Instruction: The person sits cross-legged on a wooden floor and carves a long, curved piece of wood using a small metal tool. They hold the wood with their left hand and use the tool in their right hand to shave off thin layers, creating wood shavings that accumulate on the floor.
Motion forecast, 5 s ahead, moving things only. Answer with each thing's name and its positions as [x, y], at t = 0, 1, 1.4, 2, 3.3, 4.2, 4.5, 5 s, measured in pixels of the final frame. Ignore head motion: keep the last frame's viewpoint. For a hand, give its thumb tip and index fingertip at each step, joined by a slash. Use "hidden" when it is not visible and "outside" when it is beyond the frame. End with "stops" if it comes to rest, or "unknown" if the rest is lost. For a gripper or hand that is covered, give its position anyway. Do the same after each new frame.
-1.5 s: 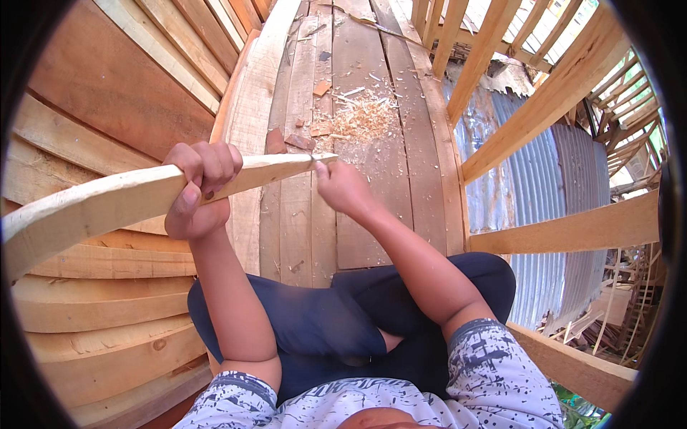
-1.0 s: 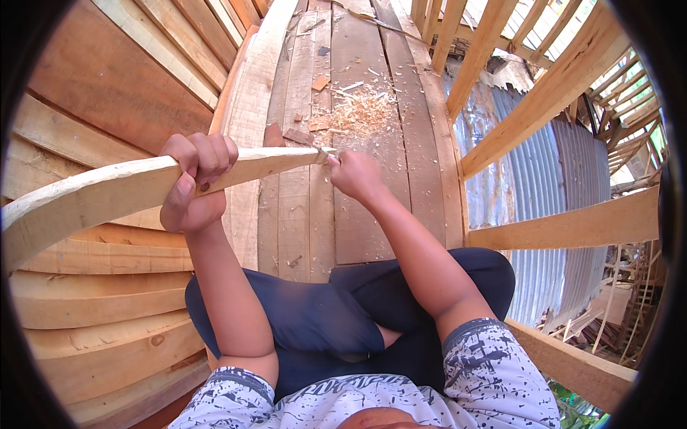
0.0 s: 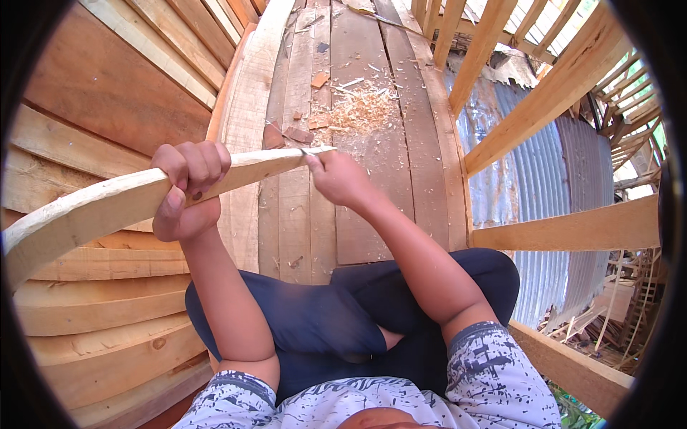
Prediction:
long tapered wooden plank: [145, 197] [140, 191] [143, 182] [143, 183] [140, 174] [144, 167] [140, 168] [142, 173]
small metal knife: [303, 152] [295, 152] [340, 148] [302, 149] [276, 144] [308, 141] [317, 145] [292, 149]
left hand: [177, 194]/[177, 183] [171, 188]/[173, 182] [176, 185]/[179, 177] [174, 175]/[178, 172] [164, 143]/[170, 152] [172, 139]/[174, 149] [169, 138]/[172, 151] [171, 145]/[172, 155]
right hand: [317, 156]/[324, 170] [313, 161]/[320, 177] [336, 158]/[345, 175] [315, 157]/[322, 178] [294, 164]/[302, 177] [315, 158]/[320, 174] [320, 159]/[325, 174] [304, 161]/[312, 175]

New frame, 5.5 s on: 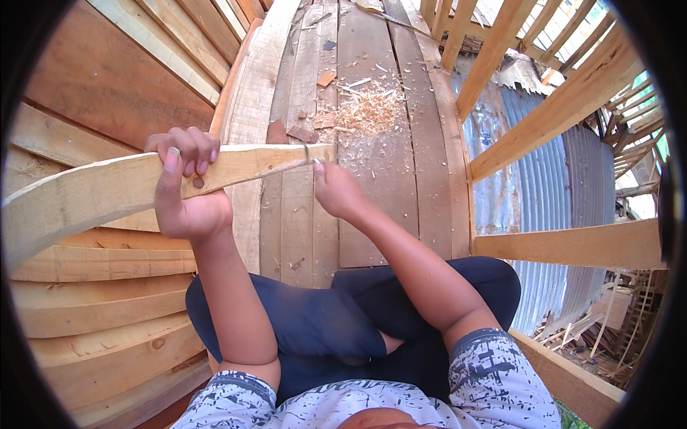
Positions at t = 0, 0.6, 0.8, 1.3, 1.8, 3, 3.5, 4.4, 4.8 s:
long tapered wooden plank: [143, 183] [143, 187] [150, 198] [145, 215] stops
small metal knife: [307, 152] [340, 157] [356, 142] [356, 175] [338, 167] [310, 203] [320, 165] [351, 151] [385, 136]
left hand: [173, 155]/[173, 165] [173, 156]/[175, 164] [178, 167]/[180, 174] [172, 180]/[170, 185] [166, 181]/[168, 187] [168, 176]/[166, 186] [169, 176]/[168, 186] stops
right hand: [318, 164]/[324, 180] [345, 167]/[352, 179] [365, 147]/[372, 157] [373, 181]/[379, 173] [357, 180]/[354, 172] [335, 200]/[328, 195] [343, 190]/[327, 177] [380, 164]/[370, 153] [409, 155]/[400, 147]

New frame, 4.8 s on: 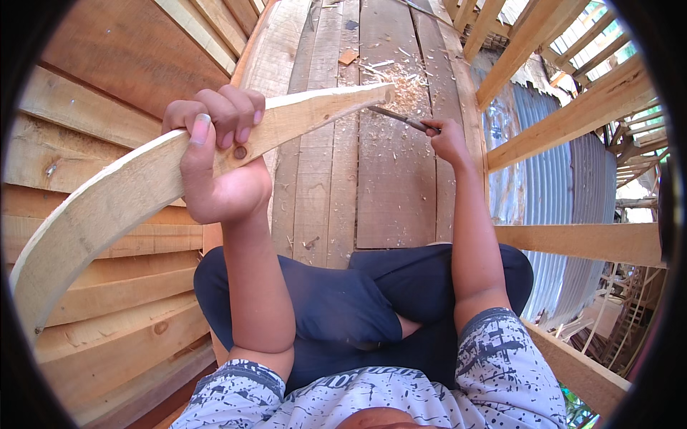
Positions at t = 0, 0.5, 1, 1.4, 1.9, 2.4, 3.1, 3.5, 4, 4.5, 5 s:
long tapered wooden plank: [169, 172] [165, 173] [170, 168] [169, 170] [166, 170] [174, 159] [169, 167] [171, 163] [175, 158] [168, 160] [146, 162]
small metal knife: [405, 119] [397, 151] [419, 145] [441, 134] [437, 137] [442, 158] [410, 151] [375, 166] [386, 126] [387, 145] [387, 133]
left hand: [205, 127]/[202, 143] [203, 128]/[200, 144] [207, 126]/[204, 139] [206, 127]/[204, 139] [204, 128]/[201, 141] [221, 119]/[218, 132] [207, 117]/[206, 130] [206, 114]/[206, 131] [212, 112]/[210, 131] [206, 112]/[209, 128] [187, 113]/[190, 130]
right hand: [427, 140]/[418, 132] [428, 148]/[417, 141] [449, 148]/[440, 140] [469, 147]/[461, 140] [470, 140]/[460, 134] [473, 152]/[466, 146] [442, 143]/[436, 139] [405, 153]/[398, 147] [408, 142]/[407, 136] [416, 147]/[413, 140] [416, 139]/[415, 134]

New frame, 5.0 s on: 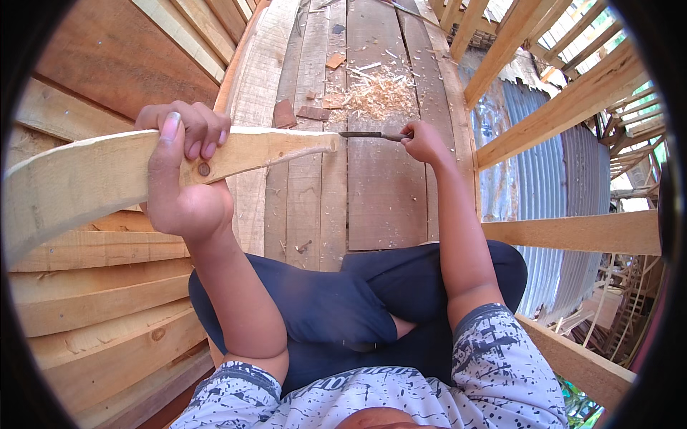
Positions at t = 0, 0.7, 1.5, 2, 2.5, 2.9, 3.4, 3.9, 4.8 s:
long tapered wooden plank: [137, 169] [134, 156] [128, 151] [133, 143] [140, 147] [143, 150] [144, 143] [145, 149] [148, 139]
small metal knife: [377, 135] [374, 122] [334, 139] [313, 132] [289, 133] [279, 132] [327, 145] [319, 134] [320, 133]
left hand: [175, 121]/[179, 138] [170, 113]/[174, 132] [162, 113]/[166, 132] [165, 105]/[171, 126] [181, 110]/[180, 126] [183, 110]/[181, 130] [184, 105]/[182, 125] [184, 108]/[182, 128] [190, 101]/[183, 123]
right hand: [406, 140]/[405, 135] [396, 136]/[397, 130] [349, 152]/[355, 165] [324, 147]/[334, 173] [310, 143]/[317, 168] [307, 143]/[309, 164] [332, 153]/[335, 170] [324, 145]/[332, 171] [323, 142]/[325, 164]

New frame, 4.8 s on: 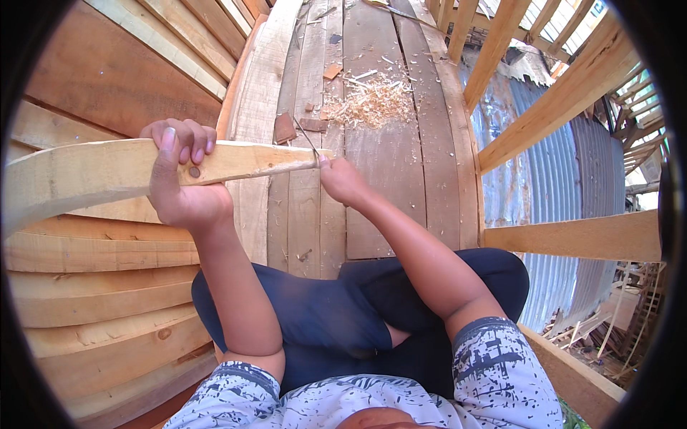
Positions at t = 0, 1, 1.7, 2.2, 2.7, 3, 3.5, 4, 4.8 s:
long tapered wooden plank: [140, 168] [131, 168] [136, 169] [142, 173] [137, 179] [135, 178] [123, 156] [101, 184] [124, 180]
small metal knife: [311, 146] [309, 147] [319, 147] [333, 154] [268, 138] [296, 143] [294, 131] [307, 160] [360, 157]
left hand: [169, 136]/[167, 152] [161, 136]/[161, 151] [169, 144]/[166, 156] [176, 153]/[172, 163] [169, 153]/[167, 165] [173, 153]/[171, 161] [181, 151]/[182, 157] [181, 185]/[184, 185] [188, 173]/[206, 178]
right hand: [313, 155]/[319, 176] [321, 157]/[331, 175] [317, 153]/[326, 177] [328, 154]/[336, 179] [300, 152]/[312, 179] [315, 151]/[327, 178] [308, 145]/[319, 172] [321, 173]/[334, 199] [360, 163]/[368, 172]

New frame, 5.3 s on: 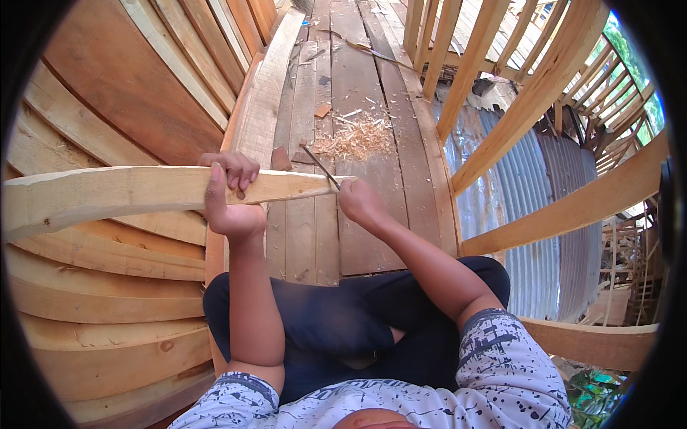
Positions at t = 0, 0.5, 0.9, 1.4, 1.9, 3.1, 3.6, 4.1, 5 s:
long tapered wooden plank: [188, 188] [195, 192] [198, 185] [199, 194] [203, 192] [194, 196] [208, 187] [199, 196] [195, 188]
small metal knife: [325, 171] [312, 177] [336, 169] [333, 180] [322, 173] [324, 182] [355, 168] [325, 175] [360, 183]
left hand: [218, 167]/[226, 180] [226, 167]/[229, 180] [226, 167]/[227, 178] [233, 173]/[231, 183] [235, 172]/[233, 183] [227, 172]/[223, 184] [236, 169]/[232, 179] [227, 173]/[222, 183] [220, 167]/[219, 178]
right hand: [345, 176]/[349, 198] [345, 172]/[350, 194] [349, 173]/[353, 196] [350, 171]/[358, 195] [345, 171]/[351, 197] [341, 173]/[347, 195] [361, 173]/[365, 193] [353, 176]/[357, 192] [362, 179]/[368, 192]

